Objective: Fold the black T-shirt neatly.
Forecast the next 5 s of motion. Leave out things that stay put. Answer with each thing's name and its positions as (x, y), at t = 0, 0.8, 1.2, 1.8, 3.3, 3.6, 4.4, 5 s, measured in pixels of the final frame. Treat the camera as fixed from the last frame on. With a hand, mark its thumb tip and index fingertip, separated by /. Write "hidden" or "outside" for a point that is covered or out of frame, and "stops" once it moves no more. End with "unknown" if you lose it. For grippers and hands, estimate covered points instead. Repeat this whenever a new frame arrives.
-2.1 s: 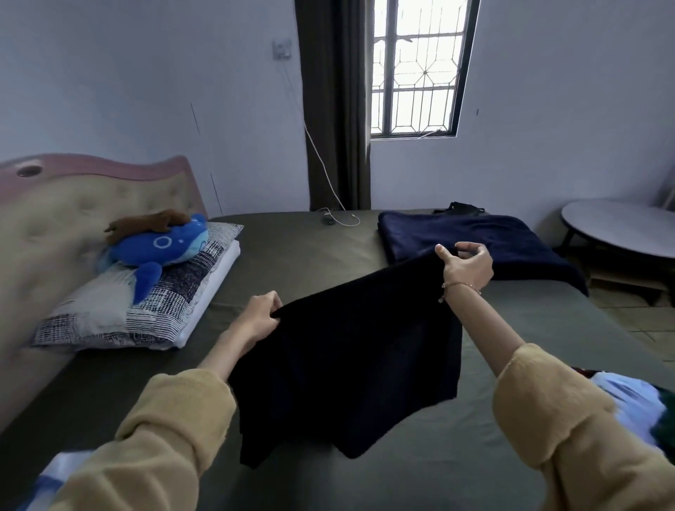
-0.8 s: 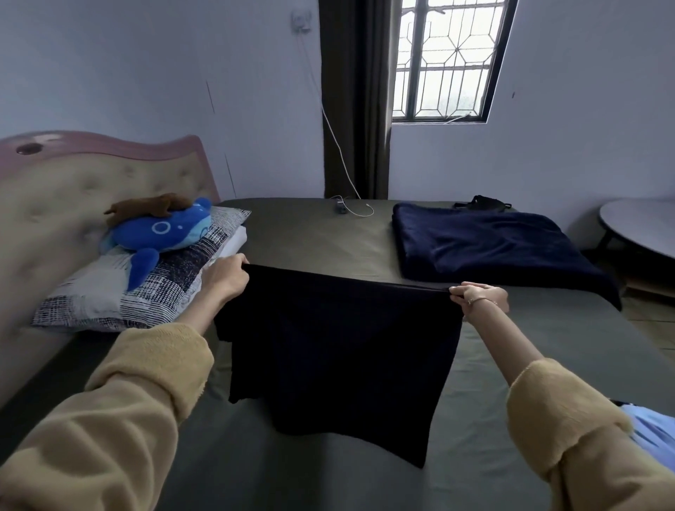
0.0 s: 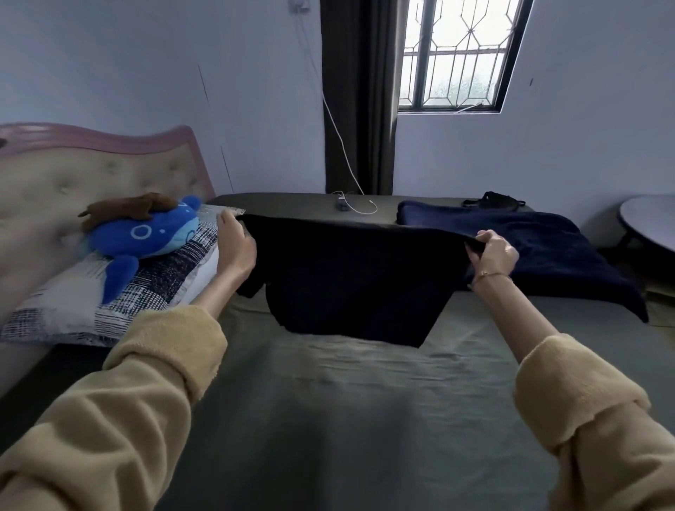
black T-shirt: (353, 279) (337, 449) (346, 497) (343, 501) (350, 508) outside outside outside
left hand: (239, 226)/(240, 218) outside outside outside (325, 465)/(312, 437) (324, 467)/(309, 439) (198, 509)/(189, 507) outside
right hand: (476, 240)/(476, 236) outside outside outside (424, 421)/(436, 400) (402, 435)/(409, 411) (237, 483)/(239, 469) (209, 508)/(211, 484)

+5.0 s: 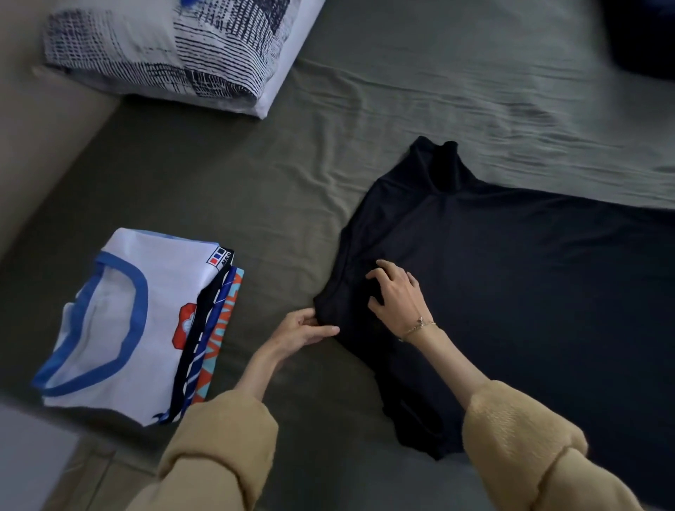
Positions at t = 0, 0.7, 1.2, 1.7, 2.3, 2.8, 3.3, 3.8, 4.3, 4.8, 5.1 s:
black T-shirt: (512, 321) (531, 325) (543, 332) (553, 342) (536, 327) (532, 328) (528, 324) stops
left hand: (338, 331)/(339, 315) (362, 336)/(357, 339) (358, 329)/(355, 335) (372, 404)/(358, 390) (347, 403)/(353, 405) (370, 441)/(367, 421) (368, 445)/(377, 443) (376, 460)/(381, 469) (371, 471)/(364, 468) (368, 410)/(349, 424) (332, 384)/(325, 399)
right hand: (371, 296)/(368, 275) (388, 392)/(391, 351) (415, 384)/(404, 379) (384, 457)/(379, 453) (419, 428)/(456, 419) (423, 420)/(446, 419) (434, 442)/(445, 436) (437, 427)/(438, 439) (436, 464)/(441, 459) (428, 468)/(450, 445) (424, 473)/(451, 458)

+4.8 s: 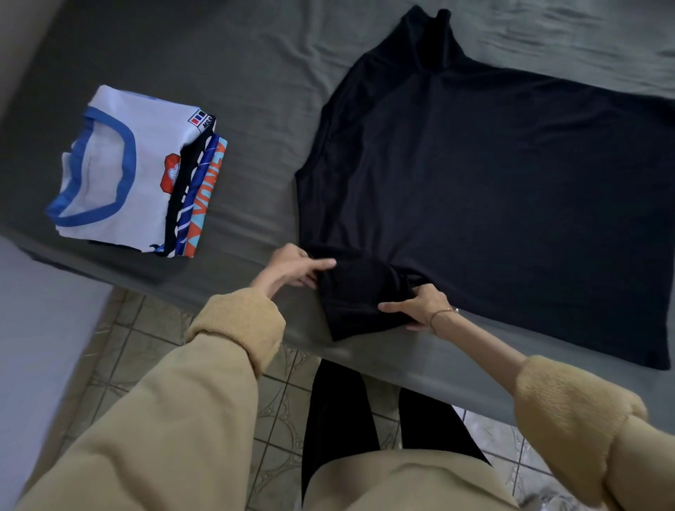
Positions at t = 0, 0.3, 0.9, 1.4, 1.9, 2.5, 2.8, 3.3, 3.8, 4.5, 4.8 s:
black T-shirt: (480, 193) (479, 193) (479, 194) (480, 196) (479, 194) (468, 191) (465, 185) (456, 190) (450, 178) (457, 170) (459, 168)
left hand: (334, 261)/(318, 271) (306, 243)/(299, 253) (316, 266)/(308, 269) (300, 237)/(299, 252) (307, 198)/(300, 216) (311, 167)/(299, 187) (310, 135)/(305, 141) (361, 74)/(352, 84) (353, 75)/(349, 74) (385, 39)/(378, 47) (382, 40)/(376, 49)
right hand: (379, 305)/(403, 296) (376, 309)/(402, 304) (381, 317)/(385, 304) (377, 320)/(391, 323) (407, 248)/(424, 270) (381, 171)/(375, 154) (401, 141)/(397, 124) (450, 66)/(462, 50) (461, 42)/(463, 50) (457, 49)/(462, 44) (447, 36)/(459, 46)

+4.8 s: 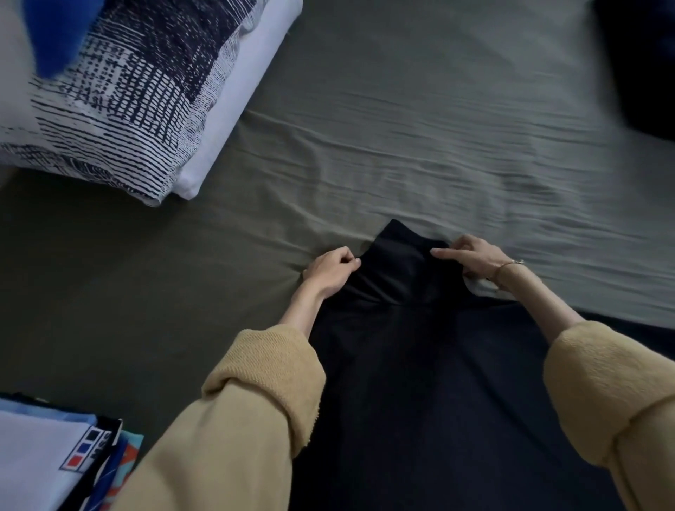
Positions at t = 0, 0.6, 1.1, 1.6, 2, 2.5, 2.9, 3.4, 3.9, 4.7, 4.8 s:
black T-shirt: (480, 448) (484, 447) (473, 442) (480, 455) (491, 484) outside outside outside outside (523, 488) (518, 479)
left hand: (356, 257)/(351, 270) (365, 260)/(349, 275) (362, 273)/(349, 277) (375, 296)/(369, 265) (372, 375)/(368, 331) (358, 476)/(349, 423) outside outside outside/(449, 468) (488, 340)/(475, 302) (489, 334)/(475, 298)
right hand: (433, 250)/(448, 258) (441, 251)/(449, 247) (410, 228)/(415, 232) (389, 281)/(402, 247) (375, 368)/(387, 326) (443, 482)/(465, 427) outside/(431, 504) outside outside (649, 361)/(674, 329) (672, 357)/outside

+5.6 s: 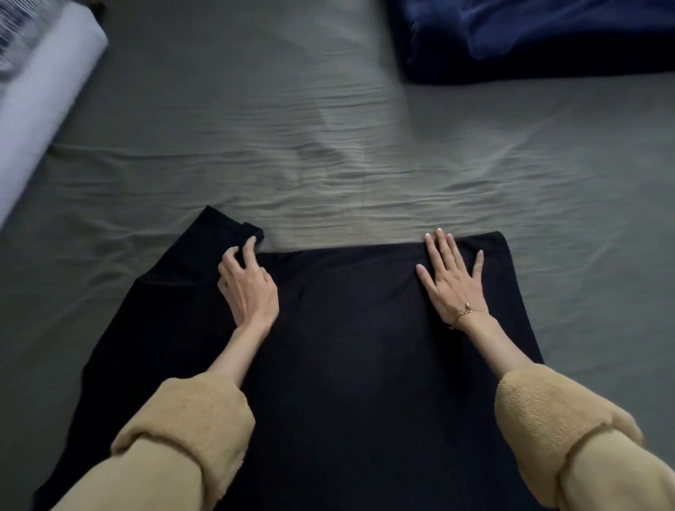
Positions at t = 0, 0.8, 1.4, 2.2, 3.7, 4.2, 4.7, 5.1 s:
black T-shirt: (327, 406) (325, 401) (328, 411) (317, 468) (303, 387) (309, 378) (315, 379) (311, 391)
left hand: (259, 269)/(250, 241) (253, 255)/(246, 223) (330, 322)/(306, 285) outside (210, 422)/(229, 406) (346, 465)/(353, 448) outside/(376, 481) (284, 497)/(293, 482)
right hand: (420, 264)/(431, 232) (419, 262)/(430, 230) (401, 312)/(416, 273) outside (559, 452)/(556, 441) (552, 470)/(594, 481) (590, 485)/(604, 472) (466, 472)/(464, 453)

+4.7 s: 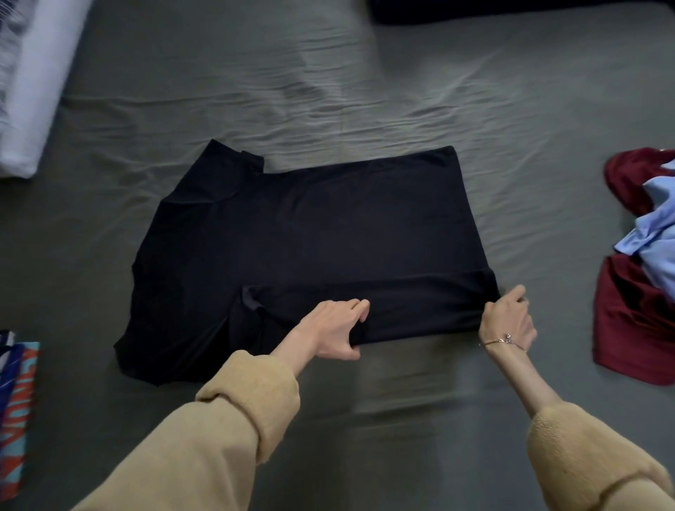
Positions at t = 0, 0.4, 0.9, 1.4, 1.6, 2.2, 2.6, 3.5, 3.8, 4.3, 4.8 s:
black T-shirt: (311, 258) (309, 264) (302, 266) (272, 272) (268, 272) (282, 262) (280, 265) (276, 265) (272, 264) (276, 262) (280, 263)
left hand: (356, 345)/(358, 317) (295, 329)/(300, 320) (166, 357)/(175, 333) (171, 382)/(172, 348) (166, 365)/(170, 329) (163, 336)/(166, 323) (152, 336)/(167, 324) (150, 335)/(168, 322) (162, 334)/(170, 330) (155, 310)/(161, 326) (188, 329)/(146, 324)
right hand: (504, 308)/(515, 300) (422, 309)/(421, 299) (284, 353)/(254, 329) (206, 326)/(211, 318) (176, 267)/(201, 265) (232, 297)/(236, 270) (256, 275)/(260, 264) (216, 255)/(243, 249) (203, 271)/(211, 262) (243, 333)/(219, 320) (270, 332)/(243, 327)

